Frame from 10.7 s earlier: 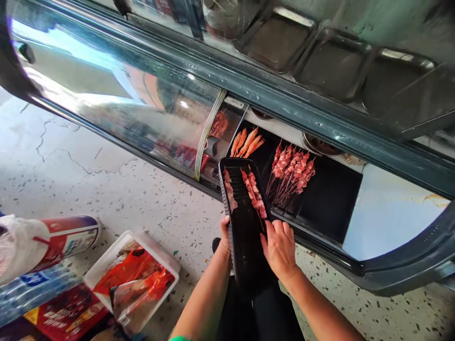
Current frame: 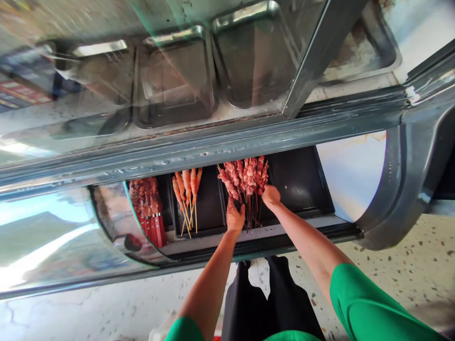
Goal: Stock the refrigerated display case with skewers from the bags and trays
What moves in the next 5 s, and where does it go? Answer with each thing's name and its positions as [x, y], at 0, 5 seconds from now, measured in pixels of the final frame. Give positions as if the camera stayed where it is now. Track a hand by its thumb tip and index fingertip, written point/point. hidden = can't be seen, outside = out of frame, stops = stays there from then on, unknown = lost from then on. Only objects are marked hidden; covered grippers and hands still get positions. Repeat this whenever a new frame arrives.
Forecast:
right hand: [263, 192]/[262, 193] [177, 339]/[179, 332]

